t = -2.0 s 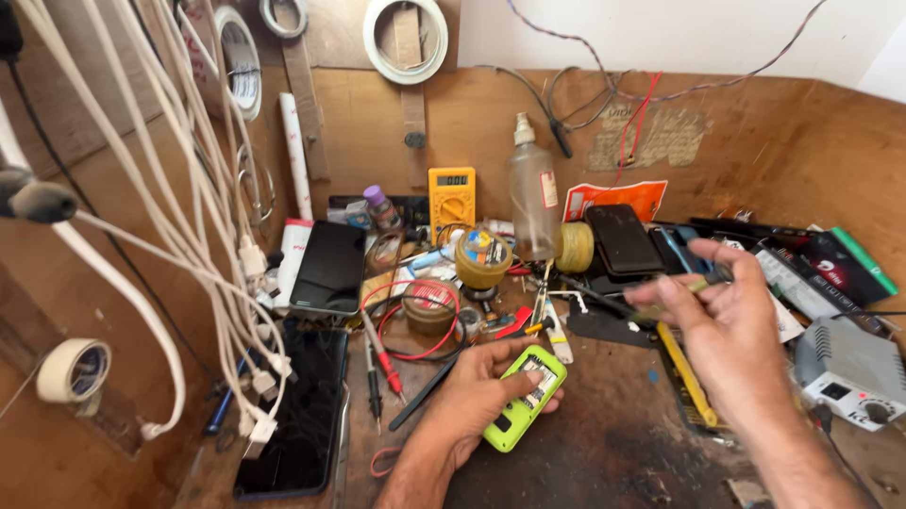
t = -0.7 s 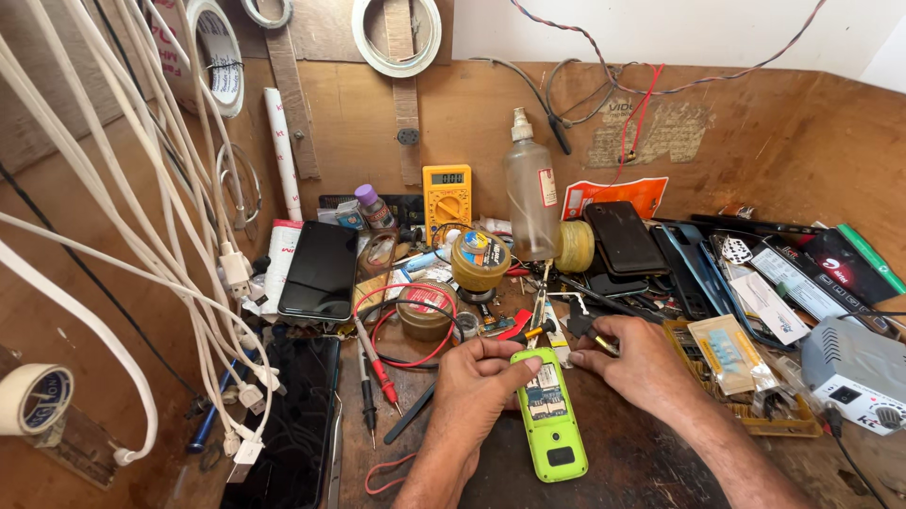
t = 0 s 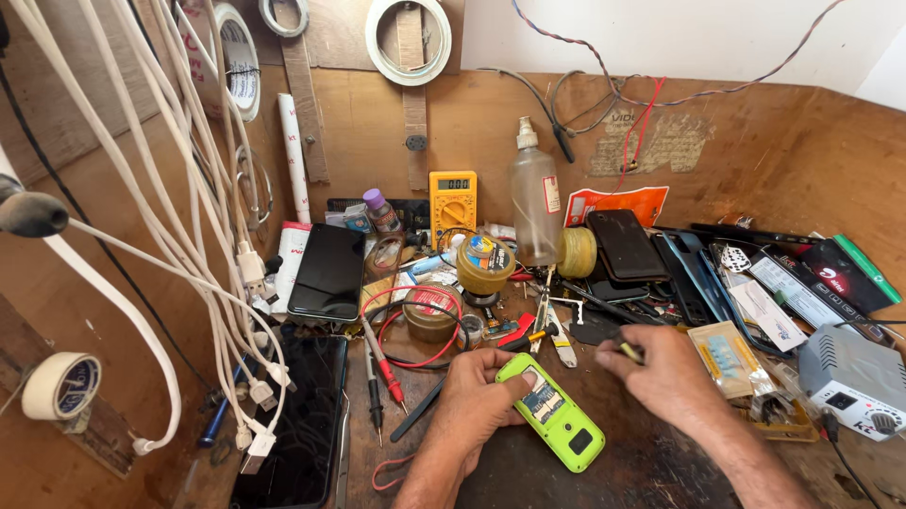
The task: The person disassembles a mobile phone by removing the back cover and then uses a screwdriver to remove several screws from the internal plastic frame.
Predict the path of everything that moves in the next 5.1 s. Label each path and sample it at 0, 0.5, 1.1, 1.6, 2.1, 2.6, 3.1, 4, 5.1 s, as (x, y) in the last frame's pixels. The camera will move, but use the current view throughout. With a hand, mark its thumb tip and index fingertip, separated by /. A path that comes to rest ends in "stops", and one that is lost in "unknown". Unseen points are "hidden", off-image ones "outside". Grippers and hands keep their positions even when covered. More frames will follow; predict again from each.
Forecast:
lime green mobile phone: (551, 411) (555, 413) (571, 411) (571, 413) (575, 415) (570, 406) stops
small gold screwdriver with black cap: (633, 355) (609, 360) (585, 344) (563, 350) (570, 349) (585, 325) (573, 350) (568, 355) (546, 327)
left hand: (533, 377)/(528, 366) (526, 365)/(540, 367) (539, 375)/(547, 360) (541, 377)/(546, 361) (543, 379)/(547, 362) (537, 374)/(541, 356) stops
right hand: (595, 357)/(608, 353) (577, 371)/(596, 365) (557, 346)/(550, 348) (530, 353)/(534, 357) (542, 354)/(540, 356) (587, 332)/(580, 308) (573, 358)/(588, 324) (573, 359)/(585, 327) (538, 337)/(554, 314)

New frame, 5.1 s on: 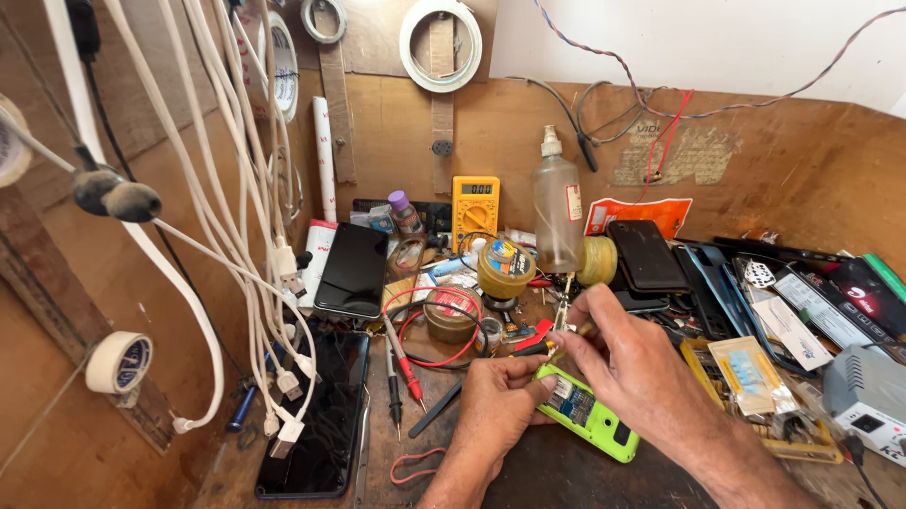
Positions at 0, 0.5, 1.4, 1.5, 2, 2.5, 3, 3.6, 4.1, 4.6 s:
small gold screwdriver with black cap: (571, 332) (575, 336) (581, 342) (578, 335) (584, 340) (583, 339) (580, 336) (572, 335) (639, 319) (655, 352)
right hand: (563, 341)/(580, 320) (568, 340)/(573, 315) (571, 345)/(577, 315) (571, 348)/(575, 318) (570, 338)/(586, 308) (574, 344)/(580, 315) (571, 340)/(578, 315) (565, 339)/(574, 314) (621, 316)/(647, 278) (624, 347)/(637, 345)

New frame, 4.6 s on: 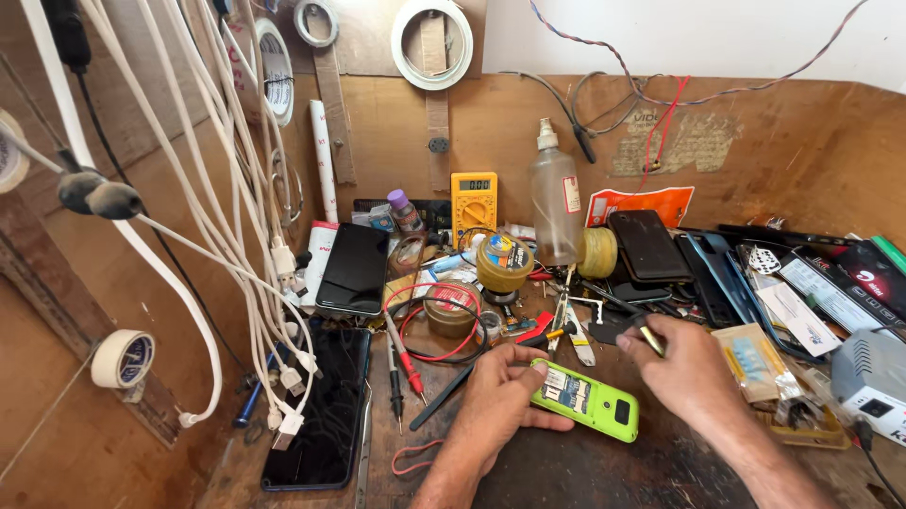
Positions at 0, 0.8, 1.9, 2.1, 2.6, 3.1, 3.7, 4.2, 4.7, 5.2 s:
lime green mobile phone: (583, 400) (583, 397) (571, 385) (563, 387) (562, 388) (561, 389) stops
small gold screwdriver with black cap: (653, 342) (623, 336) (639, 361) (633, 345) (645, 355) (627, 350) (603, 350) (611, 352) (613, 355) (636, 336)
left hand: (540, 363)/(546, 361) (549, 374)/(551, 362) (555, 364)/(556, 356) (561, 372)/(564, 362) (557, 376)/(559, 365) (556, 378)/(561, 365) (558, 378)/(559, 366) (558, 379)/(559, 367) (565, 371)/(567, 373) (562, 383)/(568, 374)
right hand: (621, 339)/(635, 336) (605, 344)/(616, 344) (603, 365)/(602, 371) (609, 347)/(612, 356) (612, 363)/(624, 360) (617, 363)/(622, 364) (578, 360)/(582, 363) (581, 361)/(577, 366) (588, 362)/(584, 368) (631, 347)/(632, 333)

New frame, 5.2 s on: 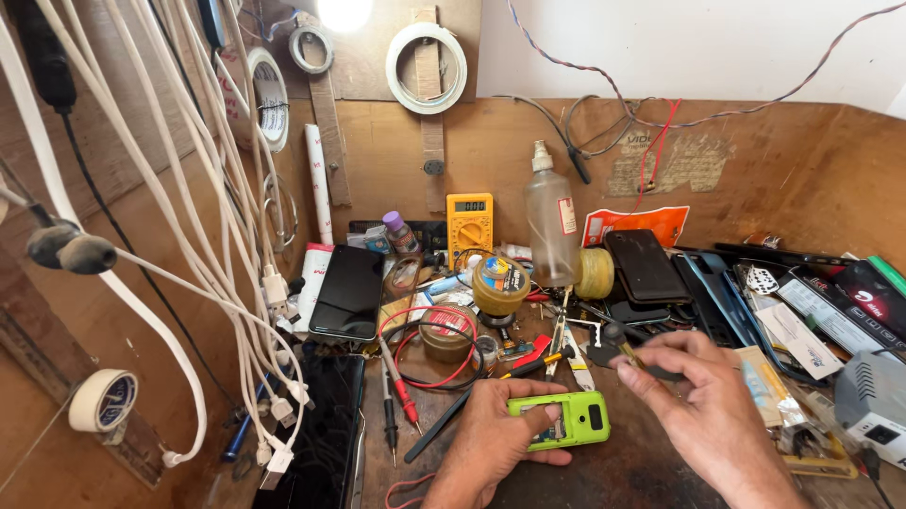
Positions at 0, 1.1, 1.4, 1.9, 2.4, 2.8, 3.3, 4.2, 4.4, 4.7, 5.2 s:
small gold screwdriver with black cap: (633, 359) (623, 384) (622, 384) (622, 386) (618, 385) (613, 378) (610, 376) stops
right hand: (627, 370)/(628, 356) (607, 390)/(648, 342) (606, 392)/(644, 346) (605, 390)/(638, 353) (599, 388)/(625, 353) (598, 385)/(615, 350) (594, 381)/(614, 347) (592, 381)/(609, 338) (592, 380)/(612, 344) (587, 386)/(607, 350) (587, 381)/(605, 343)

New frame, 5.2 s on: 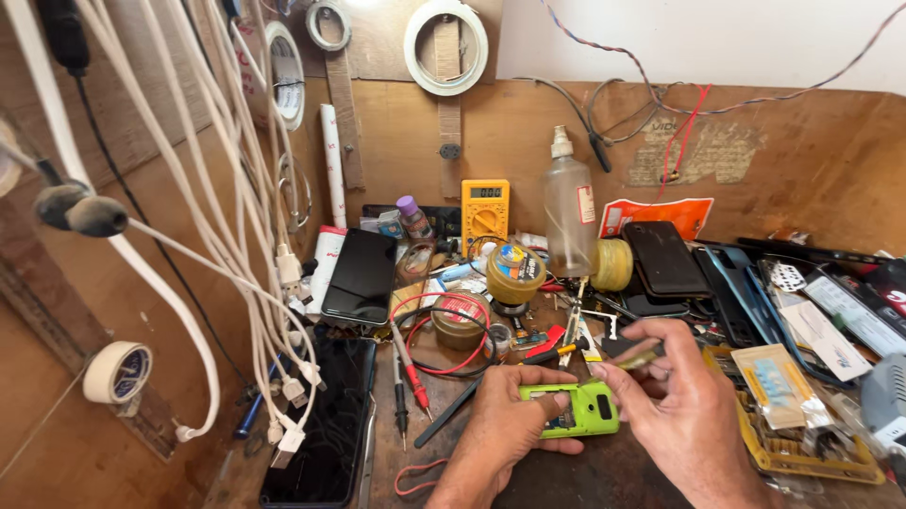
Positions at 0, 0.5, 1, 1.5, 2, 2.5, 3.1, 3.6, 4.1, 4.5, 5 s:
small gold screwdriver with black cap: (624, 363) (617, 362) (619, 359) (621, 360) (701, 333) (625, 358) (660, 370) (656, 359) (599, 369) (600, 373) (650, 340)
left hand: (568, 394)/(572, 385) (567, 394)/(573, 385) (571, 399)/(579, 390) (573, 401)/(581, 392) (566, 388)/(571, 371) (575, 398)/(575, 374) (571, 395)/(532, 338) (562, 388)/(544, 361) (563, 392)/(563, 369) (560, 391)/(560, 370) (559, 395)/(557, 374)
right hand: (606, 371)/(626, 334) (601, 375)/(617, 333) (602, 370)/(618, 334) (600, 367)/(621, 338) (679, 329)/(722, 288) (594, 356)/(590, 373) (631, 377)/(646, 373) (638, 362)/(643, 364) (577, 371)/(591, 367) (574, 371)/(581, 369) (637, 342)/(620, 339)

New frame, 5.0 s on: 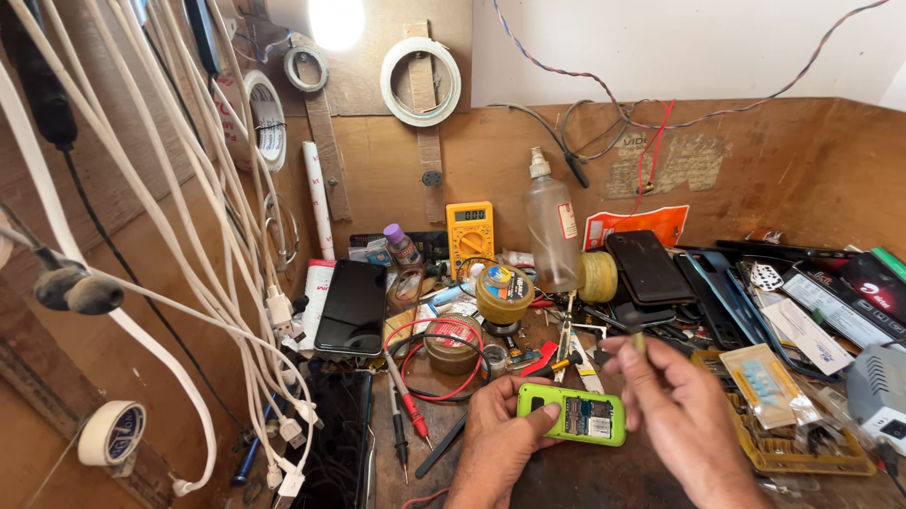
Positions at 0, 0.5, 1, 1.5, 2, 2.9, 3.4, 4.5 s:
small gold screwdriver with black cap: (637, 348) (627, 372) (619, 373) (608, 378) (607, 380) (608, 385) (606, 383) (591, 364)
right hand: (624, 351)/(608, 349) (635, 365)/(633, 338) (605, 386)/(664, 319) (601, 390)/(645, 330) (599, 392)/(639, 334) (598, 397)/(631, 351) (590, 390)/(620, 347) (576, 370)/(593, 329)

